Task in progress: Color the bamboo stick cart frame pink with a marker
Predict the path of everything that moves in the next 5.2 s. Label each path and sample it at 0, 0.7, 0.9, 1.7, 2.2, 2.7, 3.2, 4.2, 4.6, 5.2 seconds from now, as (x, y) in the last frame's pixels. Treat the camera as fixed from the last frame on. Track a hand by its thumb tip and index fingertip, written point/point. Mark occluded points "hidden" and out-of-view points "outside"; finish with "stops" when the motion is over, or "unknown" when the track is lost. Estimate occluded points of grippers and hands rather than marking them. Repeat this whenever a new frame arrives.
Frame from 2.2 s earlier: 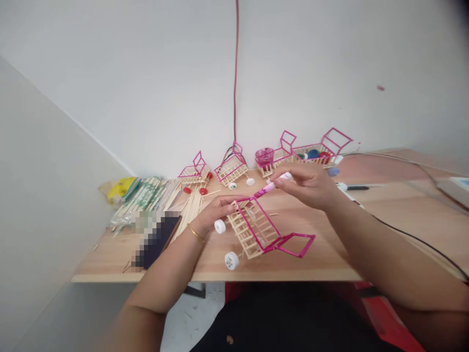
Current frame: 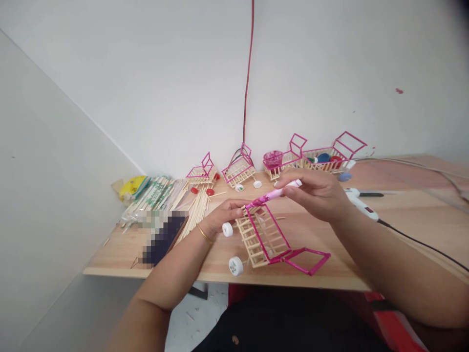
pink marker: (276, 194) (275, 193) (278, 195) (276, 191) (292, 168) (315, 150) (318, 152) (299, 184) (316, 178) (307, 184)
bamboo cart with white wheels: (262, 236) (262, 235) (259, 234) (259, 235) (258, 211) (263, 196) (261, 199) (258, 199) (263, 199) (263, 199)
left hand: (244, 212)/(261, 207) (242, 211)/(261, 207) (239, 209)/(258, 205) (239, 210)/(258, 209) (236, 204)/(248, 192) (255, 210)/(244, 187) (259, 222)/(245, 188) (259, 223)/(245, 199) (254, 227)/(247, 201) (237, 199)/(237, 203)
right hand: (282, 191)/(277, 193) (283, 191)/(277, 193) (285, 191)/(278, 191) (282, 187)/(275, 187) (305, 162)/(299, 162) (333, 143)/(328, 145) (334, 145)/(328, 147) (301, 185)/(299, 183) (327, 171)/(322, 172) (311, 179)/(311, 180)

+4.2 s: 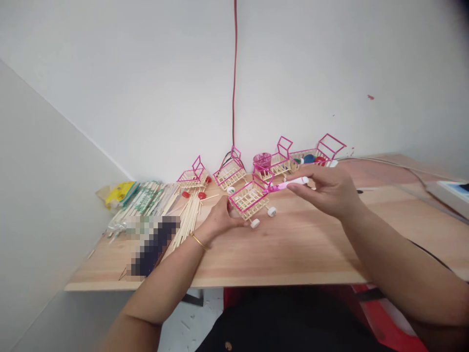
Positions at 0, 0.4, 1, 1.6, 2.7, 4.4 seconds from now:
pink marker: (286, 185) (301, 179) (293, 184) (290, 187) (289, 186) (301, 170)
left hand: (250, 224)/(236, 201) (246, 229)/(239, 203) (229, 201)/(229, 205) (226, 196)/(227, 203) (225, 203)/(226, 199) unknown
right hand: (287, 186)/(286, 184) (311, 171)/(306, 173) (297, 179)/(297, 180) (294, 183)/(291, 184) (294, 180)/(292, 181) (322, 161)/(311, 166)

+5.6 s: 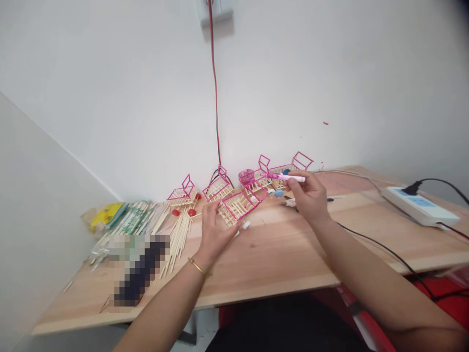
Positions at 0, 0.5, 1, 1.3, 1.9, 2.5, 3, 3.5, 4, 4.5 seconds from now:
pink marker: (286, 177) (281, 183) (273, 186) (271, 190) (269, 190) (272, 191) (272, 191) (292, 174) (287, 166) (309, 154)
bamboo cart with white wheels: (236, 208) (239, 207) (238, 210) (239, 210) (238, 210) (238, 211) (238, 210) (216, 197) (227, 207) (236, 208)
left hand: (237, 221)/(222, 200) (238, 222)/(224, 202) (239, 223)/(227, 204) (241, 224)/(229, 204) (242, 224)/(229, 204) (242, 224)/(230, 204) (240, 223)/(228, 204) (203, 203)/(206, 195) (215, 221)/(214, 200) (231, 222)/(224, 203)
right hand: (289, 180)/(288, 175) (280, 188)/(278, 180) (275, 191)/(273, 185) (272, 195)/(269, 190) (272, 195)/(269, 190) (274, 195)/(270, 189) (275, 194)/(272, 188) (296, 175)/(295, 171) (296, 171)/(296, 172) (310, 156)/(309, 159)

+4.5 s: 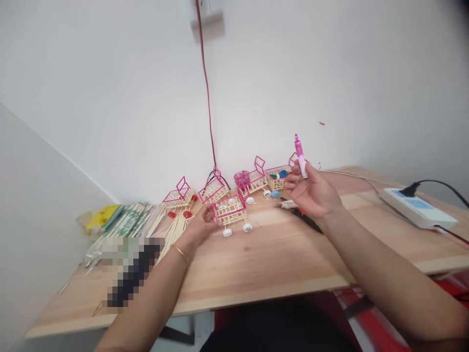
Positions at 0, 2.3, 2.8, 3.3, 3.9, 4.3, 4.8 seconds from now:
pink marker: (300, 156) (281, 178) stops
bamboo cart with white wheels: (229, 211) (157, 201) (163, 201) stops
left hand: (224, 225)/(219, 205) (154, 210)/(147, 199) (160, 211)/(153, 200) (183, 204)/(180, 209) (209, 207)/(210, 204) (206, 209)/(206, 205) (208, 200)/(206, 194)
right hand: (301, 158)/(300, 162) (280, 181)/(283, 189) (283, 182)/(285, 191) (281, 181)/(282, 190) (283, 181)/(285, 189) (281, 184)/(282, 190) (280, 185)/(282, 191)

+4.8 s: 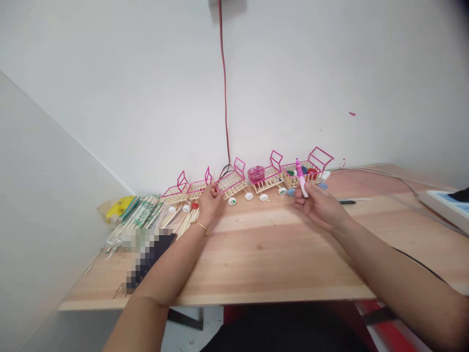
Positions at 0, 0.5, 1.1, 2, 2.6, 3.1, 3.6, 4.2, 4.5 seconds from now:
pink marker: (301, 178) (300, 178) (293, 175) (289, 179) (284, 176) (248, 151) (241, 156) (263, 158) (275, 160)
bamboo cart with red wheels: (198, 189) (198, 189) (198, 189) (198, 189) (198, 189) (200, 190) (200, 189) (218, 189) (232, 185)
bamboo cart with green-logo white wheel: (232, 183) (232, 186) (238, 187) (235, 200) (235, 200) (232, 201) (233, 201) (248, 209) (257, 211)
left hand: (220, 194)/(218, 188) (224, 196)/(225, 196) (226, 193)/(223, 194) (230, 216)/(217, 188) (233, 216)/(217, 189) (198, 197)/(196, 188) (197, 195)/(200, 196) (216, 192)/(217, 193) (229, 190)/(230, 192)
right hand: (302, 181)/(303, 189) (302, 182)/(302, 190) (299, 186)/(298, 182) (295, 189)/(291, 187) (284, 187)/(279, 182) (243, 195)/(240, 158) (239, 195)/(234, 159) (263, 202)/(255, 161) (274, 207)/(267, 162)

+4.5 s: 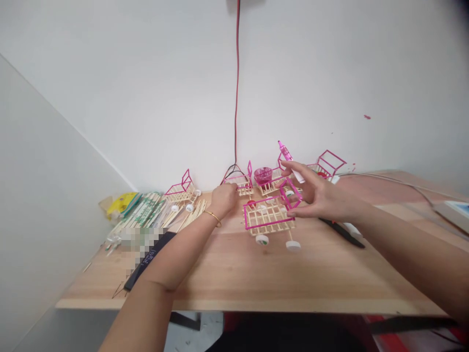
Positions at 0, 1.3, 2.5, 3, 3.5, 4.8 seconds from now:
bamboo cart with white wheels: (179, 193) (180, 191) (214, 189) stops
bamboo cart with green-logo white wheel: (268, 215) (265, 215) hidden (267, 218) (266, 218) (166, 194)
bunch of loose bamboo sticks: (195, 212) (195, 212) (195, 212) (185, 237) stops
left hand: (234, 191)/(235, 193) (185, 196)/(183, 193) (216, 186)/(215, 185) (200, 209)/(201, 210) (182, 208)/(182, 208) (166, 204)/(166, 185)

